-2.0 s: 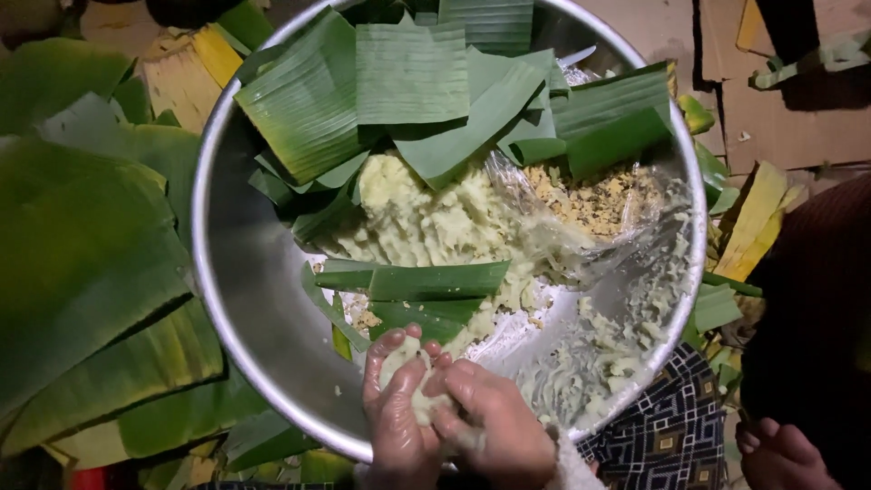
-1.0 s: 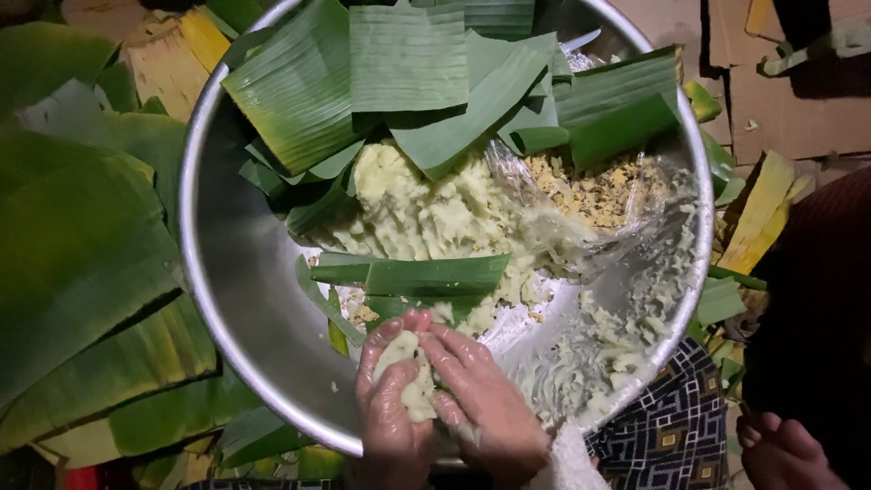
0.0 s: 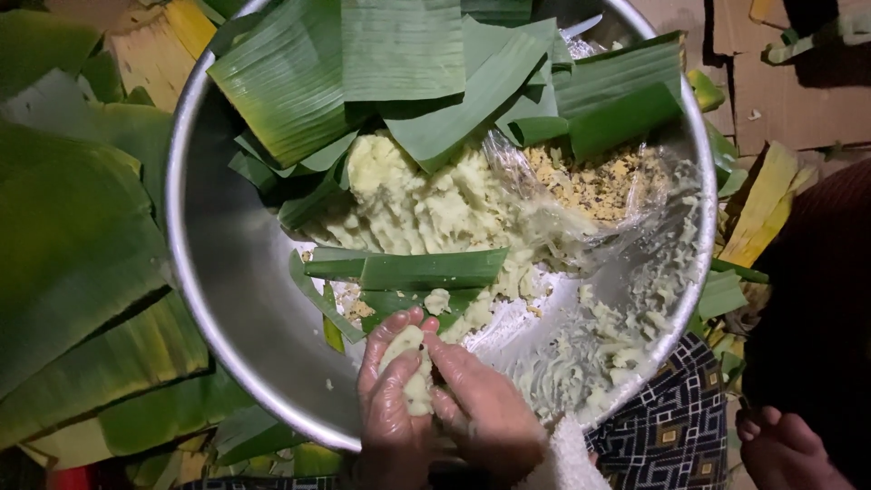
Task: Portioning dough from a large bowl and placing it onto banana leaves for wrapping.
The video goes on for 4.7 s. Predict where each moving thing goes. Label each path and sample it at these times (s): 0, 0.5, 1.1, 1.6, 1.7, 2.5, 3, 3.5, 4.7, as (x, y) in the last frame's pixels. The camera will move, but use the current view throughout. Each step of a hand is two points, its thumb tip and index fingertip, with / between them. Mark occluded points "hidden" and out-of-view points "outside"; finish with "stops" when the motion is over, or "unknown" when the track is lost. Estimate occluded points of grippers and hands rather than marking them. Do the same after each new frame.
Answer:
pale dough portion: (410, 365) (412, 363) (412, 362) (413, 361) (412, 362) (421, 374) (415, 374) (409, 375) (502, 378)
left hand: (415, 367)/(406, 321) (429, 375)/(438, 342) (412, 367)/(424, 319) (439, 372)/(441, 356) (436, 370)/(435, 349) (414, 366)/(431, 315) (414, 351)/(422, 313) (396, 356)/(390, 325) (395, 308)/(376, 328)
right hand: (435, 396)/(430, 341) (441, 393)/(430, 337) (437, 394)/(431, 336) (436, 391)/(430, 337) (437, 389)/(432, 341) (426, 401)/(424, 338) (438, 382)/(427, 371) (450, 408)/(439, 398) (485, 376)/(465, 345)

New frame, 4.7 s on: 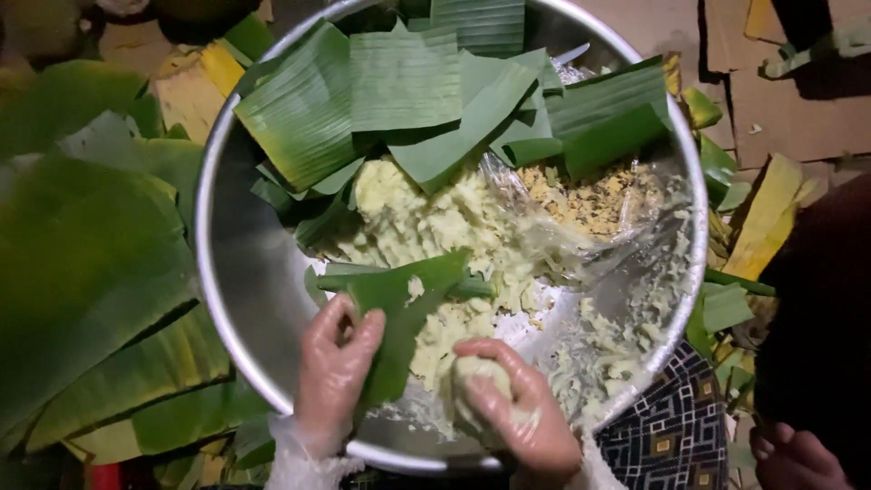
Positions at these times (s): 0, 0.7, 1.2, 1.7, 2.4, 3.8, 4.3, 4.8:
pale dough portion: (479, 384) (407, 380) (396, 371) (398, 375) (378, 359) hidden hidden hidden
dark green banana leaf piece: (399, 316) (386, 410) (387, 344) (399, 370) (420, 371) (365, 413) (374, 424) hidden
left hand: (380, 318)/(363, 338) (353, 383)/(381, 330) (410, 381)/(368, 337) (407, 358)/(415, 327) (400, 342)/(388, 351) (343, 372)/(368, 377) (327, 384)/(386, 405) outside/(60, 462)
right hand: (462, 381)/(446, 353) (406, 392)/(390, 333) (399, 391)/(386, 329) (395, 381)/(381, 343) (412, 399)/(405, 358) (366, 403)/(345, 390) (385, 442)/(395, 394) (422, 340)/(413, 305)

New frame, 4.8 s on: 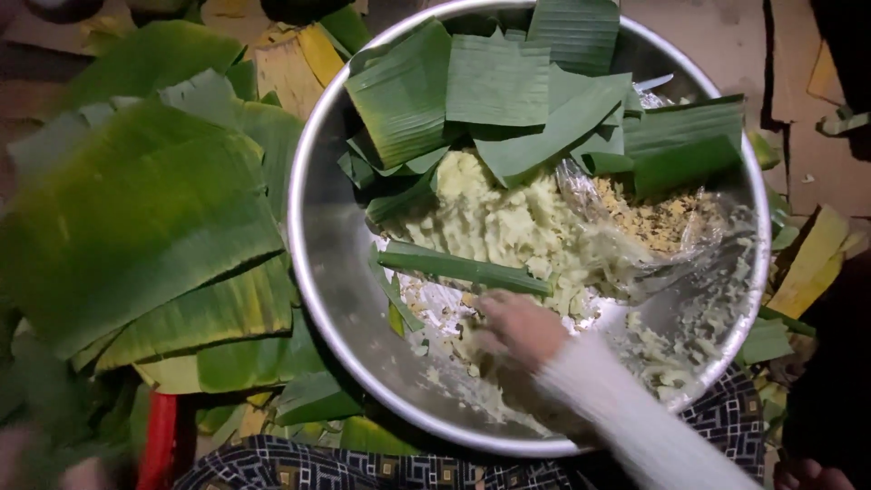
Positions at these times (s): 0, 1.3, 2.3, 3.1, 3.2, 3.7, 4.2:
thin banana leaf strip: (393, 291) (393, 291) (282, 187) hidden hidden hidden hidden
pale dough portion: hidden (456, 364) (277, 325) (262, 316) (280, 327) (394, 325) (448, 343)
left hand: (171, 447)/(163, 394) (441, 320)/(465, 294) (243, 324)/(235, 286) (223, 325)/(223, 295) (263, 332)/(259, 305) (386, 318)/(369, 280) (439, 316)/(467, 281)
right hand: (478, 337)/(471, 303) (460, 376)/(452, 334) (323, 262)/(319, 229) (346, 268)/(335, 243) (416, 313)/(422, 311) (516, 421)/(509, 416) (452, 369)/(444, 306)

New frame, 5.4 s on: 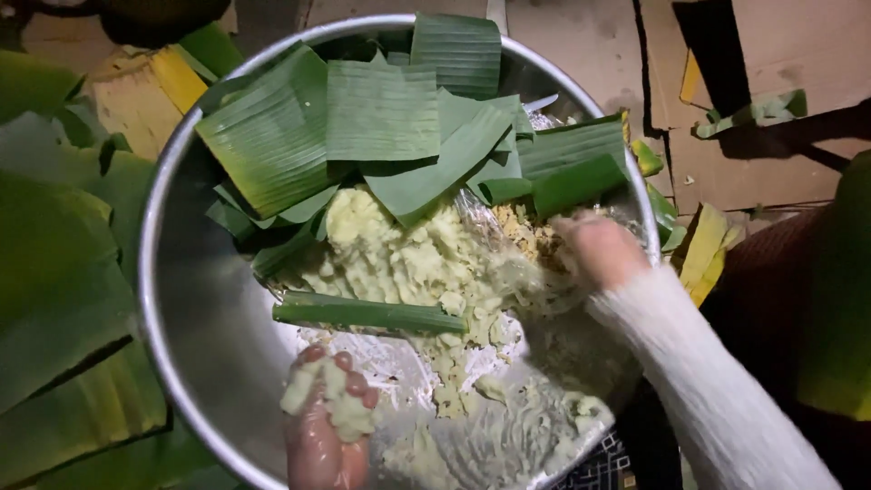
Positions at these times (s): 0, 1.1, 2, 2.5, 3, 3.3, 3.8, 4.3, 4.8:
pale dough portion: (331, 396) (385, 390) (374, 412) (382, 409) (389, 423) (447, 413) (444, 426) (431, 404) (387, 410)
dark green banana leaf piece: (286, 249) (286, 249) (286, 249) (286, 249) (286, 249) (286, 249) (347, 324) (380, 369) (355, 416)
left hand: (330, 377)/(318, 347) (352, 390)/(379, 350) (343, 388)/(378, 359) (347, 386)/(384, 363) (377, 409)/(339, 363) (332, 311)/(319, 272) (347, 335)/(356, 300) (381, 409)/(386, 379) (322, 409)/(351, 356)
right hand: (568, 241)/(557, 241) (385, 362)/(381, 336) (379, 453)/(359, 412) (384, 475)/(373, 451) (407, 437)/(367, 399) (454, 399)/(439, 354) (433, 414)/(421, 396) (420, 400)/(412, 351) (384, 422)/(356, 371)

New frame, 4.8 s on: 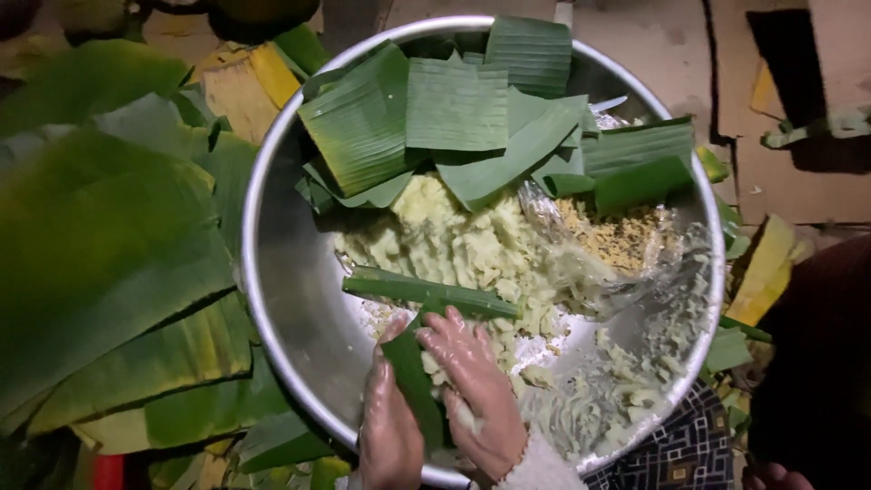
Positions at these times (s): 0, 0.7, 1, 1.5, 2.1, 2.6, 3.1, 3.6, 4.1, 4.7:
pale dough portion: (442, 374) (426, 364) (436, 384) (428, 383) (455, 382) (434, 363) (443, 366) (429, 377) hidden hidden
dark green banana leaf piece: (415, 374) (452, 354) (453, 372) (459, 366) (444, 387) (438, 371) (442, 370) (419, 391) (453, 370) (443, 401)
left hand: (385, 366)/(409, 324) (391, 341)/(409, 332) (405, 342)/(439, 316) (390, 339)/(431, 321) (425, 353)/(446, 326) (402, 357)/(426, 326) (398, 342)/(424, 344) (402, 364)/(433, 329) (429, 340)/(431, 349) (427, 356)/(439, 340)
right hand: (440, 384)/(419, 334) (456, 448)/(429, 386) (473, 405)/(436, 380) (475, 395)/(470, 392) (458, 378)/(446, 338) (440, 422)/(434, 395) (495, 395)/(494, 333) (470, 412)/(440, 375) (455, 420)/(453, 390) (452, 404)/(431, 382)

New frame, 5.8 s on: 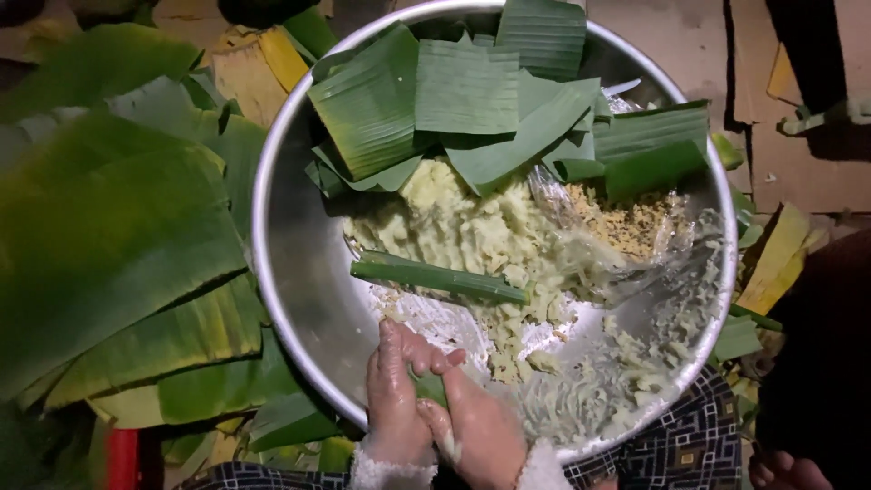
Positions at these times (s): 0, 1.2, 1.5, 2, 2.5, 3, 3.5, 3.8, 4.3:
rolled banana leaf: (438, 278) (422, 289) (433, 289) (570, 184) (602, 127) stops
long pale green banana leaf piece: (521, 133) (521, 133) (521, 133) (424, 119) (361, 294) (335, 285) (391, 289) stops
pale dough portion: hidden hidden hidden hidden hidden (460, 395) (523, 373) (477, 378) (463, 370)
left hand: (380, 330)/(412, 362) (50, 434)/(37, 404) (400, 274)/(403, 240) (346, 204)/(340, 199) (339, 315)/(336, 303) (315, 311)/(305, 289) (435, 337)/(486, 321) (466, 360)/(476, 341) (440, 337)/(467, 333)
right hand: (428, 409)/(438, 364) (481, 308)/(471, 308) (465, 310)/(469, 292) (641, 249)/(635, 251) (490, 370)/(488, 350) (485, 414)/(455, 413) (537, 326)/(523, 332) (467, 398)/(472, 388) (474, 395)/(471, 393)

